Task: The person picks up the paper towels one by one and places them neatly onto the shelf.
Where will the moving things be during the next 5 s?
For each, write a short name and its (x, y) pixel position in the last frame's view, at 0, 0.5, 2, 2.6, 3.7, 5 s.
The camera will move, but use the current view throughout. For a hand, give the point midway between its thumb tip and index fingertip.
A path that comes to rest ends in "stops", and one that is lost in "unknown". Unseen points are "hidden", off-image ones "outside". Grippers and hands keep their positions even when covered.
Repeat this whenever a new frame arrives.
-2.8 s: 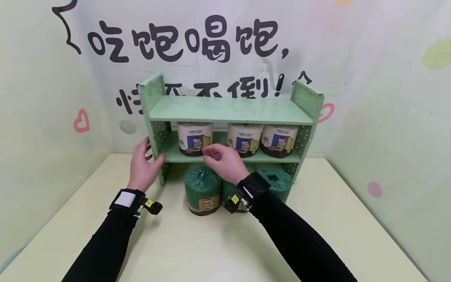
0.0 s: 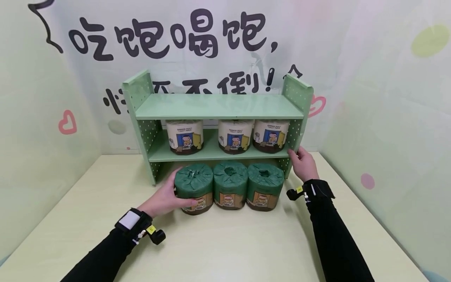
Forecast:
green-wrapped paper roll: (195, 189) (194, 189) (190, 183) (206, 175) (230, 106) (244, 96)
left hand: (186, 183) (186, 185) (178, 176) (193, 165) (216, 98) (229, 90)

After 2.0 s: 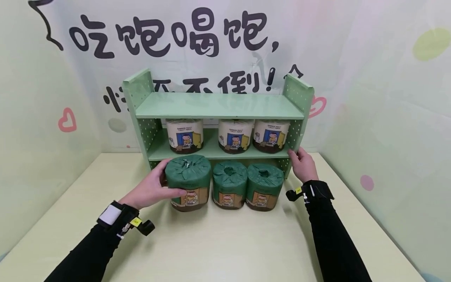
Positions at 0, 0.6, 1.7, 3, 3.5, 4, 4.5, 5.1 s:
green-wrapped paper roll: (189, 183) (205, 175) (230, 105) (244, 96) (254, 93) (266, 92) (271, 91) (271, 90)
left hand: (177, 175) (192, 165) (216, 97) (230, 89) (235, 86) (251, 96) (252, 98) (250, 90)

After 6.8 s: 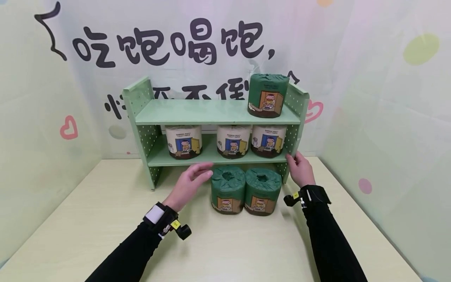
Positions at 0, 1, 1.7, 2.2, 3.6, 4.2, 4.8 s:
left hand: (206, 168) (215, 188) (217, 189) (216, 189) (214, 186) (214, 183) (215, 176)

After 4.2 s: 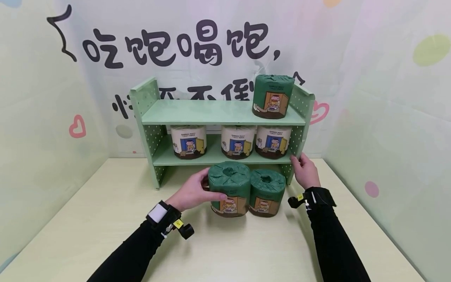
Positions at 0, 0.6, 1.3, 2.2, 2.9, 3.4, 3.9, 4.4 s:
green-wrapped paper roll: (230, 189) (230, 183) (229, 156) (227, 112) (227, 106) (228, 100) (230, 98) (228, 96)
left hand: (218, 183) (218, 176) (216, 148) (215, 104) (211, 98) (215, 94) stops

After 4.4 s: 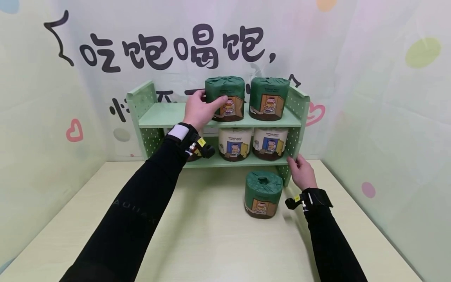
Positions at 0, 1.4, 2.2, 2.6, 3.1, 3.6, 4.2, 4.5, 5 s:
left hand: (211, 95) (220, 119) (233, 161) (240, 178) (245, 184) (247, 184) (247, 188) stops

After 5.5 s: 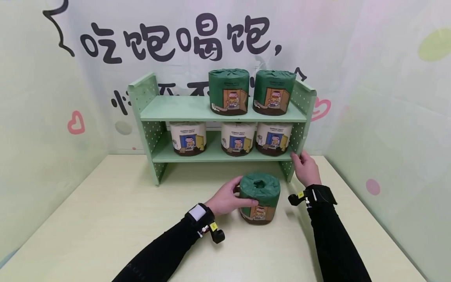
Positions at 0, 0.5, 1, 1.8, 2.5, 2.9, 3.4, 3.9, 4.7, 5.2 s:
green-wrapped paper roll: (259, 198) (258, 202) (249, 199) (231, 186) (210, 171) (200, 162) (188, 149) (172, 127) (163, 98) (173, 99)
left hand: (248, 189) (246, 192) (237, 188) (217, 175) (196, 159) (186, 151) (173, 137) (158, 116) (149, 87) (160, 89)

